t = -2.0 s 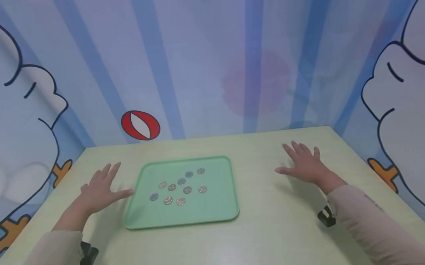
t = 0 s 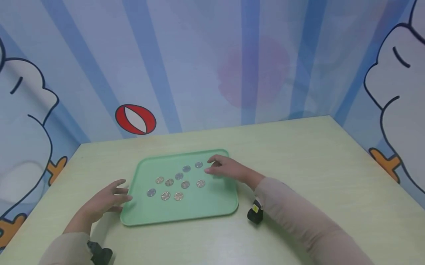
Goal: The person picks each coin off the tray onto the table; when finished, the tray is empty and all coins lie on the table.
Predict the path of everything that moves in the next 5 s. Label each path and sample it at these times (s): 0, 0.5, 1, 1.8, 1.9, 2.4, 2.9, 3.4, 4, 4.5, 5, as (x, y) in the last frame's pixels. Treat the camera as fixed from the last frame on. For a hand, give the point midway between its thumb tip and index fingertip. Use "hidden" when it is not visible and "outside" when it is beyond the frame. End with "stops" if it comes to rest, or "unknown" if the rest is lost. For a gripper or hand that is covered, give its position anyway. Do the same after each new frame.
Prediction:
silver coin: (201, 184) (201, 184) (201, 184) (199, 185) (200, 185) (199, 184) (200, 182) (209, 176) (220, 167) (232, 162) (240, 158)
right hand: (207, 163) (200, 170) (200, 176) (201, 180) (201, 179) (201, 177) (202, 176) (210, 170) (220, 163) (229, 158) (238, 153)

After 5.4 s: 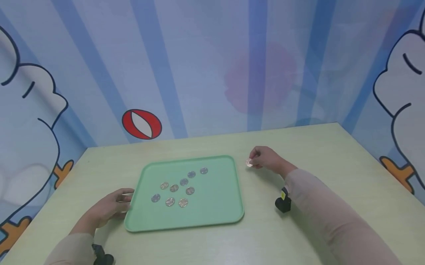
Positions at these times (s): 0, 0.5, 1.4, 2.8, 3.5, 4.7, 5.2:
right hand: (247, 159) (248, 160) (250, 161) (235, 152) (217, 156) (205, 165) (203, 167)

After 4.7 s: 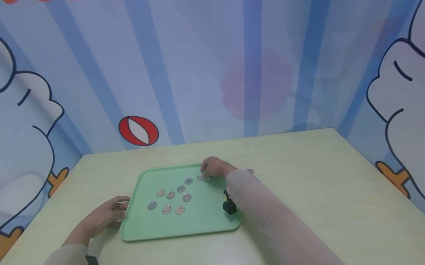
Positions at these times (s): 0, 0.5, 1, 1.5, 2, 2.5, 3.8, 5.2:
silver coin: (201, 177) (200, 178) (201, 177) (199, 176) (196, 178) (203, 173) (240, 163) (264, 168)
right hand: (203, 171) (200, 173) (202, 172) (201, 169) (197, 171) (204, 167) (239, 159) (260, 163)

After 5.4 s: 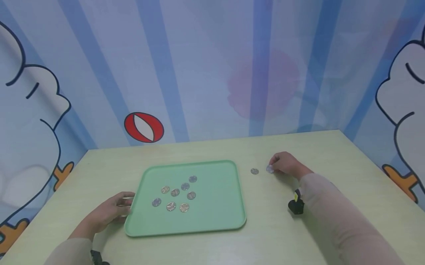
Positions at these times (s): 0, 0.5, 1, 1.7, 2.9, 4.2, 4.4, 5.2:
right hand: (265, 165) (265, 165) (266, 164) (258, 156) (214, 161) (196, 171) (194, 173) (195, 175)

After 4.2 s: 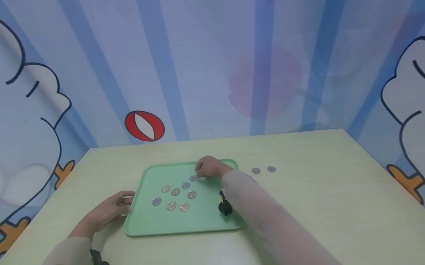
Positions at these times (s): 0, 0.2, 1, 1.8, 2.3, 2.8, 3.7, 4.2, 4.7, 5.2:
silver coin: (193, 178) (193, 178) (195, 179) (196, 177) (197, 172) (202, 172) (229, 163) (249, 160) (267, 161) (283, 164)
right hand: (197, 170) (195, 172) (196, 175) (200, 172) (199, 167) (203, 166) (229, 159) (246, 156) (265, 157) (278, 160)

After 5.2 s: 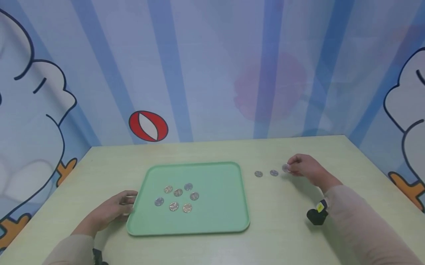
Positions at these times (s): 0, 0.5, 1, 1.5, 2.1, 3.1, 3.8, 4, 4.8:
right hand: (281, 163) (286, 168) (286, 169) (286, 168) (282, 162) (241, 173) (214, 178) (208, 181) (196, 186)

